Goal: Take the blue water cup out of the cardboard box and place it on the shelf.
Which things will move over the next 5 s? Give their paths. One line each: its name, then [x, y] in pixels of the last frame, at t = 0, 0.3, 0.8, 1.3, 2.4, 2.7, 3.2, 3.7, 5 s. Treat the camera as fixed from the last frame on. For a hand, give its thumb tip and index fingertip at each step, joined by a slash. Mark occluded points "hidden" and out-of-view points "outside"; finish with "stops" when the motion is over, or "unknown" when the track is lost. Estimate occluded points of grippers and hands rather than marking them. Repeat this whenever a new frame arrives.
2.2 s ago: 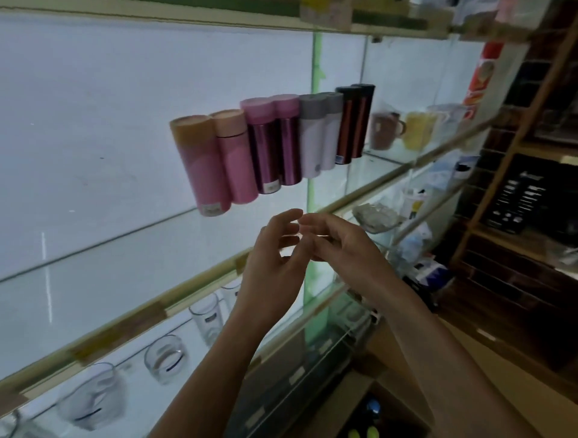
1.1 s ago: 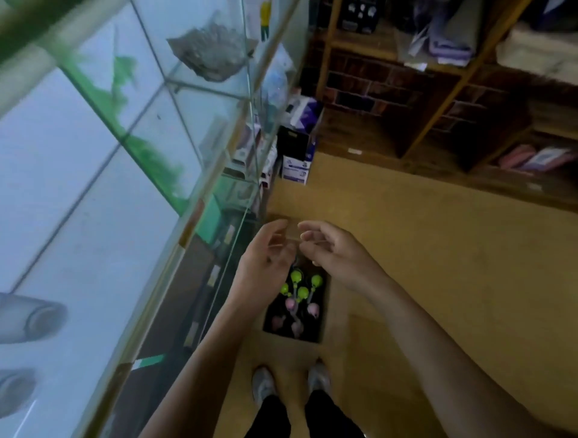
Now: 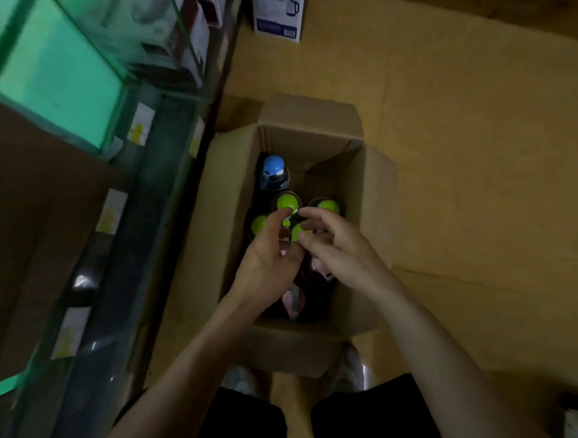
blue water cup with steel lid: [274, 173] [274, 173] [274, 173] [274, 172] [283, 170] [287, 171] [291, 181] [295, 175] [291, 222]
left hand: [298, 238]/[290, 204] [289, 218]/[282, 195] [286, 186]/[267, 167] [280, 188]/[266, 176] [276, 169]/[286, 170] [279, 156]/[285, 162] [264, 139]/[272, 149] [269, 146]/[279, 161] [281, 199]/[284, 206]
right hand: [299, 229]/[297, 207] [296, 212]/[296, 191] [285, 189]/[286, 174] [285, 190]/[290, 174] [299, 187]/[304, 167] [295, 183]/[304, 152] [286, 178]/[292, 155] [300, 147]/[290, 145] [296, 192]/[289, 202]

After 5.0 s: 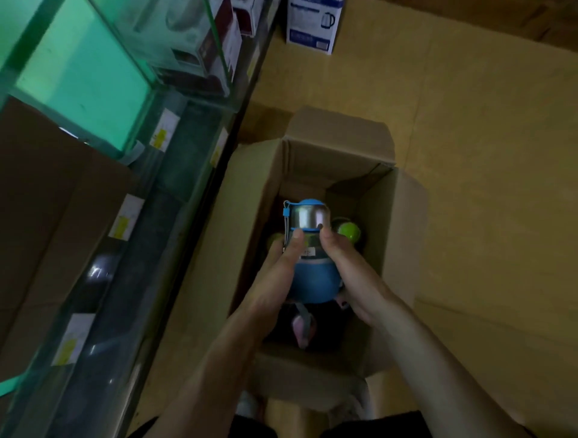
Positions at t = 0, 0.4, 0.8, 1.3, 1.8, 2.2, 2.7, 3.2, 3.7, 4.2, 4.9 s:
blue water cup with steel lid: [312, 252] [318, 330] hidden hidden hidden hidden hidden hidden hidden hidden hidden
left hand: [304, 229]/[305, 233] [313, 306]/[310, 298] unknown
right hand: [321, 223]/[311, 229] [334, 298]/[307, 300] unknown

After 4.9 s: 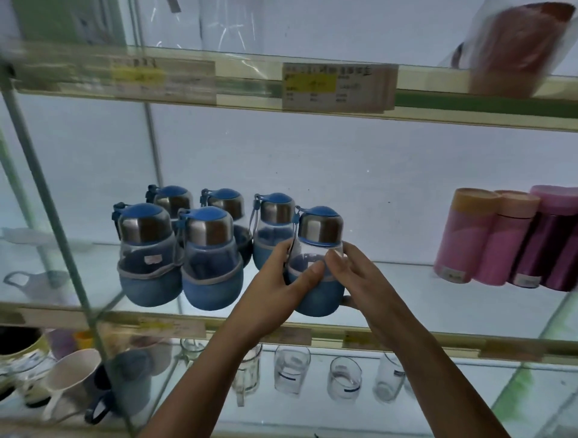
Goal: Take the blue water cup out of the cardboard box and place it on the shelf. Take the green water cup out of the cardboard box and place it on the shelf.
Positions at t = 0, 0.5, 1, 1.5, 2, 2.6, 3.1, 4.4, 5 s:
blue water cup with steel lid: [317, 261] [292, 258] [284, 260] [281, 261] [276, 262] [268, 261] [264, 257] hidden hidden
left hand: [320, 261]/[314, 239] [296, 263]/[287, 235] [293, 267]/[266, 230] [281, 292]/[249, 242] [277, 298]/[256, 259] [270, 294]/[254, 270] [305, 292]/[297, 283] outside outside
right hand: [330, 250]/[320, 239] [306, 252]/[300, 241] [299, 265]/[301, 244] [291, 280]/[305, 250] [289, 285]/[301, 251] [281, 289]/[295, 249] [305, 288]/[311, 253] outside outside

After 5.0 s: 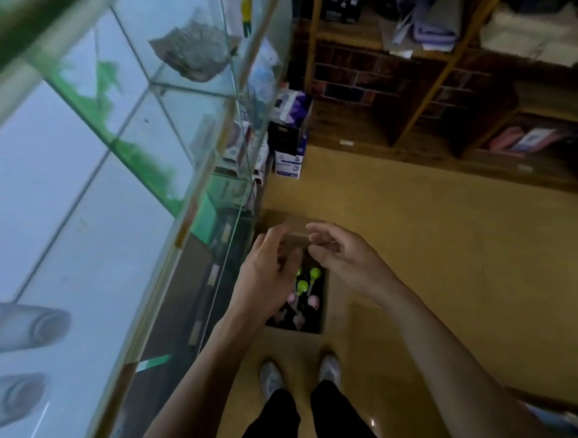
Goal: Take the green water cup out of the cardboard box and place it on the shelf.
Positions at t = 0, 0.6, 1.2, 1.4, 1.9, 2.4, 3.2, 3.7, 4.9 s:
left hand: [296, 248]/[293, 224] [318, 269]/[313, 253] [311, 289]/[309, 277] [307, 286]/[304, 275] [299, 277]/[295, 268] [301, 280]/[294, 272] [292, 271]/[295, 266] [297, 263]/[299, 259] [310, 275]/[305, 261]
right hand: [309, 245]/[304, 226] [323, 266]/[322, 255] [311, 285]/[310, 276] [308, 284]/[307, 275] [302, 281]/[301, 269] [301, 281]/[302, 270] [303, 278]/[304, 265] [301, 274]/[306, 257] [309, 261]/[306, 261]

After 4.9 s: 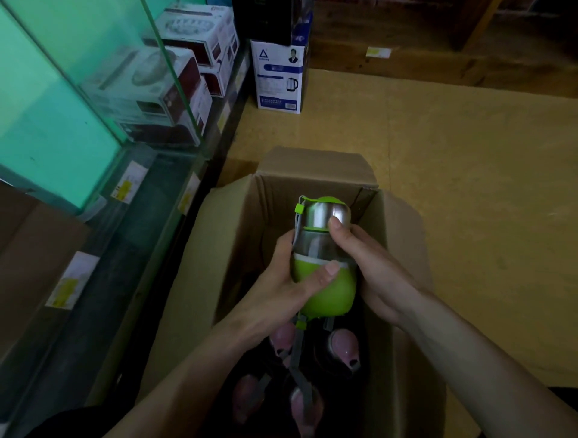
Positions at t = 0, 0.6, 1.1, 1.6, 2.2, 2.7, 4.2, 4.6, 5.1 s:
green water cup with steel lid: [323, 257] [304, 282] [326, 327] hidden hidden hidden hidden hidden hidden
left hand: [336, 263]/[316, 225] [293, 261]/[297, 255] [318, 298]/[309, 290] unknown
right hand: [329, 220]/[317, 229] [313, 255]/[297, 252] [335, 289]/[312, 298] unknown

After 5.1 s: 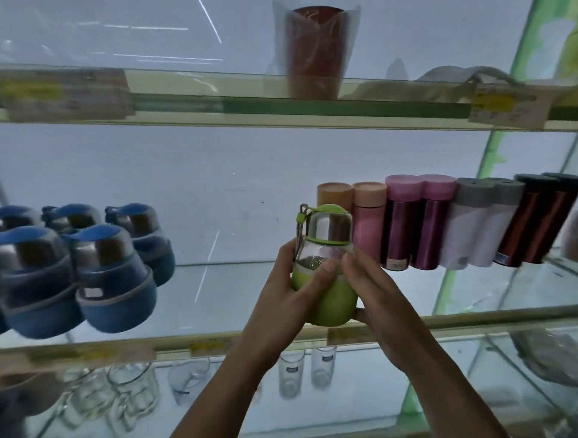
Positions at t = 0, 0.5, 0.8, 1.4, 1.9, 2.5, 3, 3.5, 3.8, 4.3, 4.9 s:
green water cup with steel lid: [325, 266] [256, 256] [237, 255] [231, 258] [227, 254] [217, 247] [213, 244] [208, 252] [208, 252] [208, 252] hidden
left hand: [334, 263]/[323, 234] [240, 248]/[232, 223] [211, 248]/[205, 221] [206, 251]/[192, 223] [201, 252]/[173, 234] [204, 253]/[179, 240] [207, 263]/[172, 240] [227, 266]/[212, 231] [296, 278]/[285, 246] [460, 362]/[455, 321] outside
right hand: [347, 254]/[325, 242] [256, 242]/[240, 232] [226, 238]/[218, 224] [208, 244]/[216, 223] [212, 251]/[224, 225] [201, 250]/[215, 228] [189, 249]/[210, 230] [239, 251]/[244, 238] [307, 269]/[306, 254] [480, 359]/[472, 338] outside

